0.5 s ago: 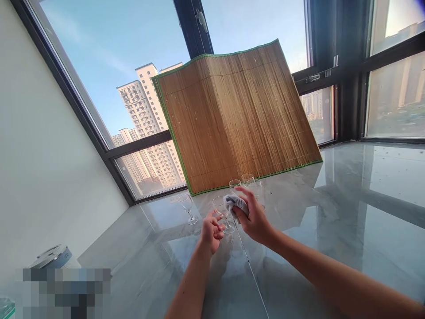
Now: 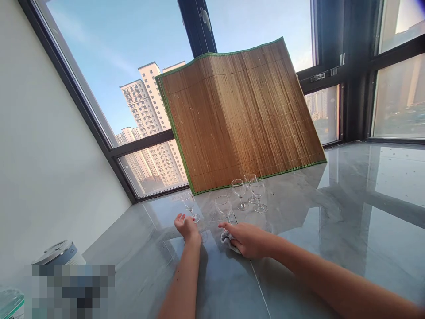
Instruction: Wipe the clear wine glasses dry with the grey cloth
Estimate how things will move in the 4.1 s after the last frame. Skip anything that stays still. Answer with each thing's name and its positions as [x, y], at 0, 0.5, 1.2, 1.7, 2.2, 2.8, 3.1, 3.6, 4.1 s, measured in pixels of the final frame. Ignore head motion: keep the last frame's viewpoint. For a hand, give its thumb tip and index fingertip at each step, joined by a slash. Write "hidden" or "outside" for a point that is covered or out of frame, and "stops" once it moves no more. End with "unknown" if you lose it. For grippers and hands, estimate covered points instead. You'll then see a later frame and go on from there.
grey cloth: [229, 240] [233, 230] [238, 223] [239, 221] [239, 219] [240, 218] [240, 218] [227, 214] [234, 210]
clear wine glass: [226, 213] [234, 205] [241, 201] stops
clear wine glass: [190, 205] [191, 206] [194, 208] [198, 208] [202, 206] [204, 207] [205, 207] [210, 208] [222, 211]
left hand: [193, 218]/[182, 214] [198, 216]/[190, 209] [203, 213]/[195, 207] [206, 213]/[200, 208] [209, 214]/[203, 208] [210, 215]/[205, 208] [210, 215]/[206, 208] [210, 216]/[208, 209] [224, 225]/[229, 214]
right hand: [233, 242]/[220, 227] [243, 237]/[230, 223] [245, 227]/[237, 218] [244, 224]/[237, 214] [244, 221]/[237, 210] [244, 218]/[236, 208] [244, 218]/[236, 209] [233, 218]/[224, 202] [239, 213]/[228, 193]

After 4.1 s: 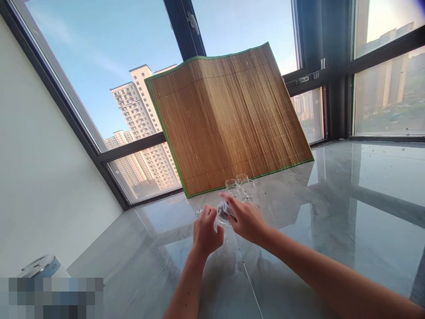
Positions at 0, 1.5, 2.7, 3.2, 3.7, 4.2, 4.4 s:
grey cloth: [226, 212] [228, 208] [273, 180] stops
clear wine glass: [214, 214] [200, 209] [246, 218] [247, 217] [247, 215] stops
left hand: [217, 228]/[221, 216] [202, 214]/[205, 206] [232, 228]/[234, 219] [253, 235]/[243, 215] [255, 233]/[250, 217] [254, 229]/[250, 210] [254, 227]/[250, 208]
right hand: [231, 214]/[220, 195] [229, 206]/[226, 193] [274, 181]/[276, 173] stops

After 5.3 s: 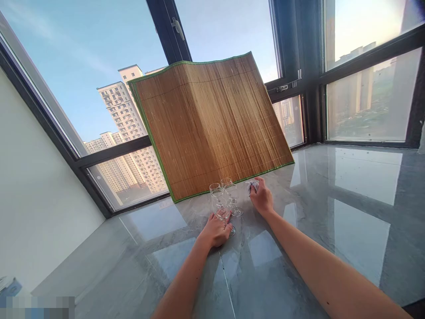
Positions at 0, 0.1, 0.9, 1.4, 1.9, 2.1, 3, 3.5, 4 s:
clear wine glass: [218, 205] [219, 205] [205, 213] [173, 217] [166, 219] [166, 219] [165, 223] stops
clear wine glass: [226, 215] [226, 216] [210, 225] [177, 229] [168, 232] [169, 232] [170, 236] stops
clear wine glass: [216, 195] [216, 195] [205, 202] [175, 209] [168, 213] stops
left hand: [232, 226]/[233, 211] [231, 226]/[232, 212] [218, 237]/[221, 223] [186, 237]/[191, 226] [180, 242]/[184, 228] [179, 245]/[182, 229] [203, 253]/[205, 253] [240, 209]/[235, 203] [240, 207]/[237, 200]

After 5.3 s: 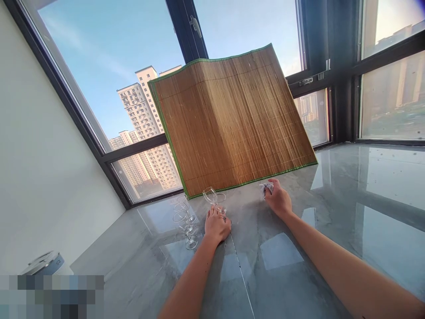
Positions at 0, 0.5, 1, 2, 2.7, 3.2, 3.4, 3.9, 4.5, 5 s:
grey cloth: [268, 188] [268, 188] [268, 189] [267, 188] [267, 188] [267, 189] [266, 189] [246, 193] [230, 210] [227, 211]
clear wine glass: [187, 229] [187, 229] [187, 229] [187, 229] [187, 229] [212, 227] [231, 211] [219, 207] [215, 207] [221, 209]
clear wine glass: [210, 198] [206, 200] [200, 202] stops
clear wine glass: [220, 204] [213, 206] [206, 208] [205, 211] stops
left hand: [226, 218]/[224, 207] [218, 218]/[216, 208] [213, 218]/[212, 213] [210, 220]/[207, 212] unknown
right hand: [268, 187]/[270, 182] [268, 188]/[270, 182] [267, 188]/[269, 182] [268, 188]/[269, 183] [267, 188]/[268, 183] [266, 188]/[270, 179] [266, 188]/[276, 175] [247, 193]/[249, 176] [228, 210]/[227, 191] [228, 212]/[223, 195]

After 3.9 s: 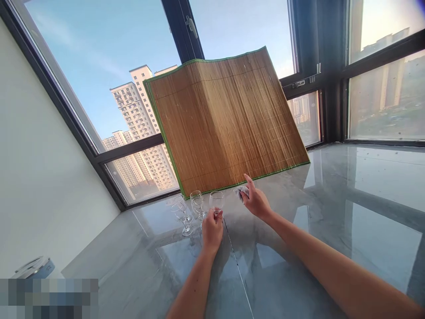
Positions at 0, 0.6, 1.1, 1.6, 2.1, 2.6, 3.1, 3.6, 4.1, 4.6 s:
grey cloth: [243, 192] [227, 209] [224, 210] [237, 200] [237, 215] [237, 213] [239, 199] [231, 206] [231, 208] [228, 216]
clear wine glass: [216, 206] [213, 207] [220, 208] [227, 206] [224, 215] [226, 214] [207, 203] [203, 206] [196, 204] [217, 208]
left hand: [220, 211]/[220, 210] [214, 214]/[212, 211] [217, 219]/[219, 220] [218, 217]/[221, 210] [216, 219]/[222, 215] [219, 215]/[224, 219] [215, 208]/[218, 205] [217, 205]/[219, 199] [212, 204]/[211, 198] [224, 213]/[223, 205]
right hand: [244, 192]/[246, 175] [226, 209]/[224, 190] [225, 211]/[220, 194] [236, 200]/[233, 186] [235, 219]/[226, 200] [236, 215]/[225, 196] [235, 200]/[237, 184] [228, 208]/[232, 188] [231, 204]/[229, 195] [224, 225]/[219, 202]

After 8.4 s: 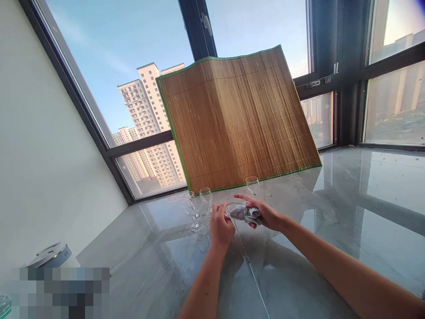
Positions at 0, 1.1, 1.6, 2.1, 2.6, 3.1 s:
grey cloth: [245, 214] [241, 210] [242, 207] [250, 197] [243, 208] [243, 211]
clear wine glass: [233, 211] [232, 210] [232, 208] [218, 205] [207, 202] [224, 206]
left hand: [225, 218]/[230, 204] [230, 217]/[232, 210] [230, 218]/[232, 210] [226, 214]/[223, 205] [222, 209]/[217, 204] [230, 215]/[226, 209]
right hand: [246, 203]/[234, 196] [240, 208]/[232, 195] [242, 204]/[235, 193] [246, 195]/[246, 185] [241, 204]/[238, 198] [239, 210]/[239, 200]

